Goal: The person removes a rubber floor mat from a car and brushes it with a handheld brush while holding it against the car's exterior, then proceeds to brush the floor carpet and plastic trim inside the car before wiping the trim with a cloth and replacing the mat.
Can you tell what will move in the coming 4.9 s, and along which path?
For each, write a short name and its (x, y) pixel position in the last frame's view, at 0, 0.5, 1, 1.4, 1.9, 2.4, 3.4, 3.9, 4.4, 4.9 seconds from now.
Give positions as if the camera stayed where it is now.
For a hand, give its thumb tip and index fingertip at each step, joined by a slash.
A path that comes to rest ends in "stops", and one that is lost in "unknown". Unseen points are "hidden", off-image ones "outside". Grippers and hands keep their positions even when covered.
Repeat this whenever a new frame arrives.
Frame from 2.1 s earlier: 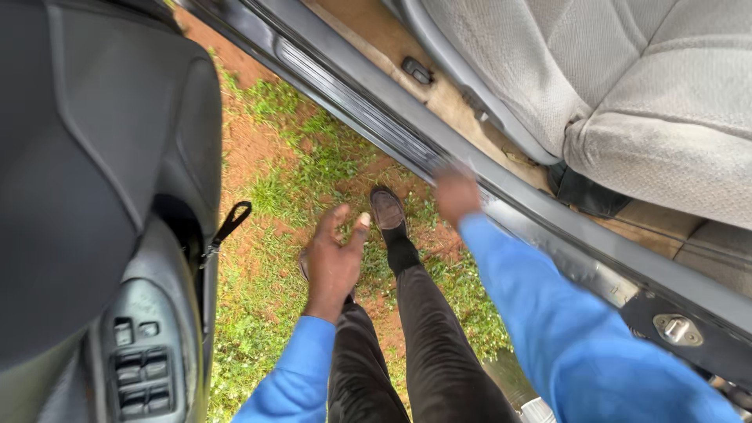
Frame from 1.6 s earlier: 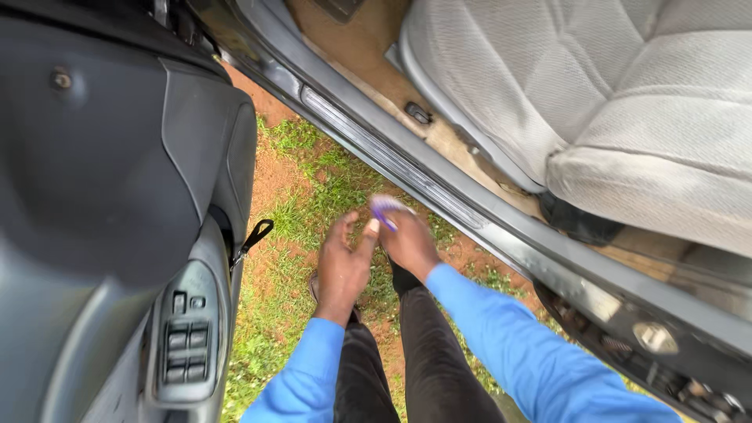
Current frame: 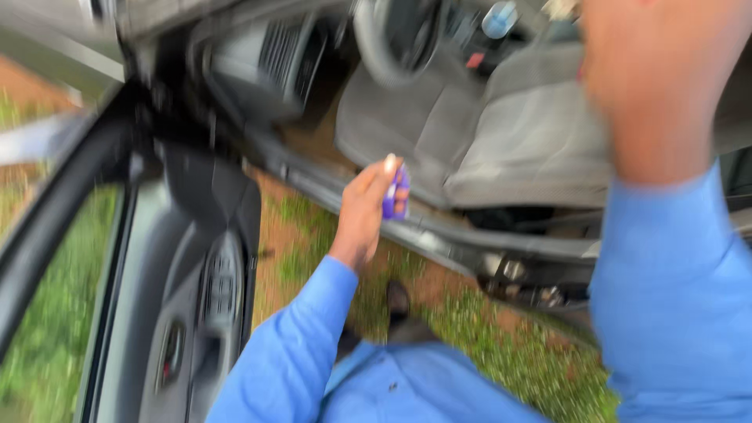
purple scrub brush: (396, 194) (332, 220) (323, 212) (318, 221) (315, 219) (308, 221) (375, 228) (396, 230) (355, 241) (360, 234)
red cloth: hidden (353, 204) (364, 227) (371, 239) (305, 179) (351, 195) (456, 232) (480, 220) (375, 181) (419, 226)
left hand: (391, 172)/(401, 171) (342, 214)/(341, 218) (330, 207)/(329, 209) (323, 215)/(323, 218) (321, 215)/(319, 216) (315, 217)/(313, 219) (383, 231)/(383, 229) (404, 235)/(401, 232) (363, 239)/(362, 240) (368, 234)/(367, 234)

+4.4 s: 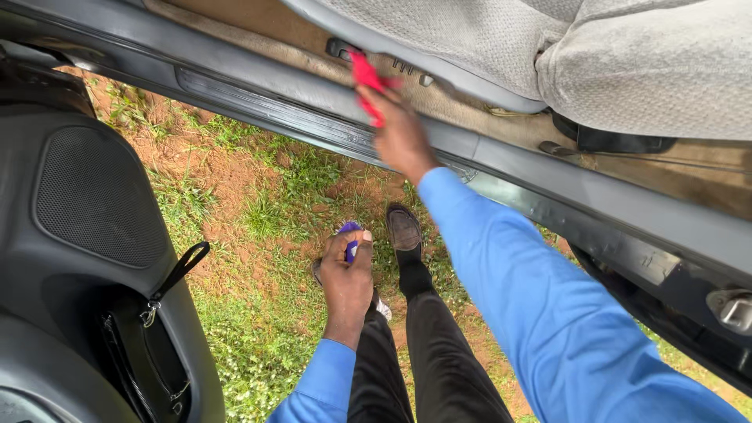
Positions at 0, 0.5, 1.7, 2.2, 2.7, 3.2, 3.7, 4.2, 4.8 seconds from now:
purple scrub brush: (350, 241) (358, 226) (389, 112) outside outside outside outside (407, 6) (303, 152)
red cloth: (369, 85) (479, 170) (464, 112) outside outside outside (443, 171) (432, 99) (339, 233)
left hand: (368, 235)/(365, 236) (376, 224)/(374, 223) (416, 123)/(403, 127) outside outside outside outside (435, 30)/(420, 16) (293, 139)/(273, 135)
right hand: (384, 126)/(356, 84) (506, 183)/(485, 172) (466, 123)/(472, 104) outside unknown

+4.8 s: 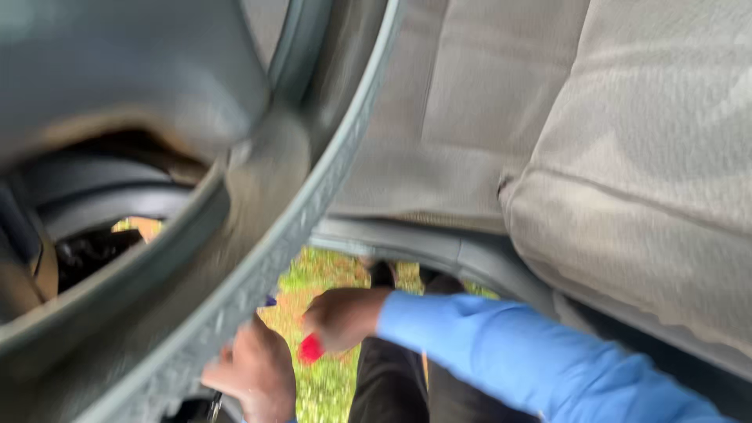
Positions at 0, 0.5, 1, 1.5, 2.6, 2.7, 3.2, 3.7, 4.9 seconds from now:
purple scrub brush: (269, 301) (295, 269) outside hidden hidden hidden hidden hidden hidden
red cloth: (310, 349) (413, 76) outside hidden hidden hidden hidden hidden (522, 401)
left hand: (259, 294)/(247, 286) (298, 279)/(308, 281) outside unknown
right hand: (331, 289)/(310, 277) (423, 116)/(436, 74) outside/(436, 399) unknown

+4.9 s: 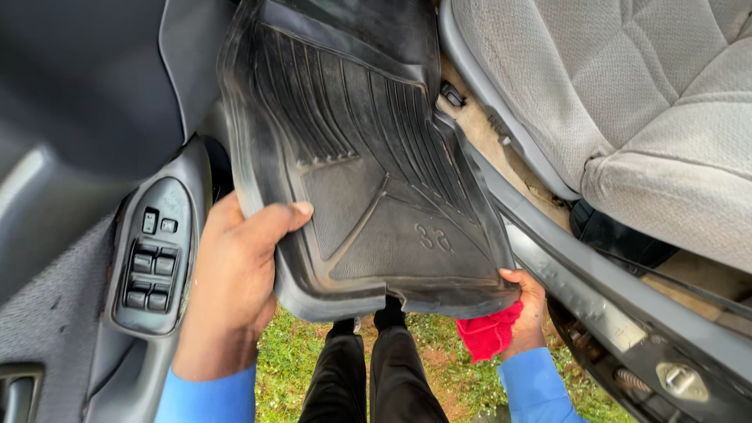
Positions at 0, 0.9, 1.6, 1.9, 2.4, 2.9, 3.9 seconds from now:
red cloth: (489, 331) hidden (501, 345) (501, 332) (473, 189) (432, 154) (425, 138)
black rubber floor mat: (358, 159) (396, 135) (391, 116) (410, 105) (372, 58) (360, 47) (386, 5)
left hand: (299, 209)/(308, 187) (399, 159)/(405, 144) (364, 78)/(382, 66) (367, 69)/(389, 56) (316, 104)/(324, 109) (333, 93)/(338, 99) (392, 58)/(394, 69)
right hand: (506, 271)/(483, 266) (472, 293)/(446, 289) (522, 264)/(496, 267) (543, 261)/(511, 256) (514, 126)/(494, 130) (439, 100)/(428, 117) (424, 90)/(432, 86)

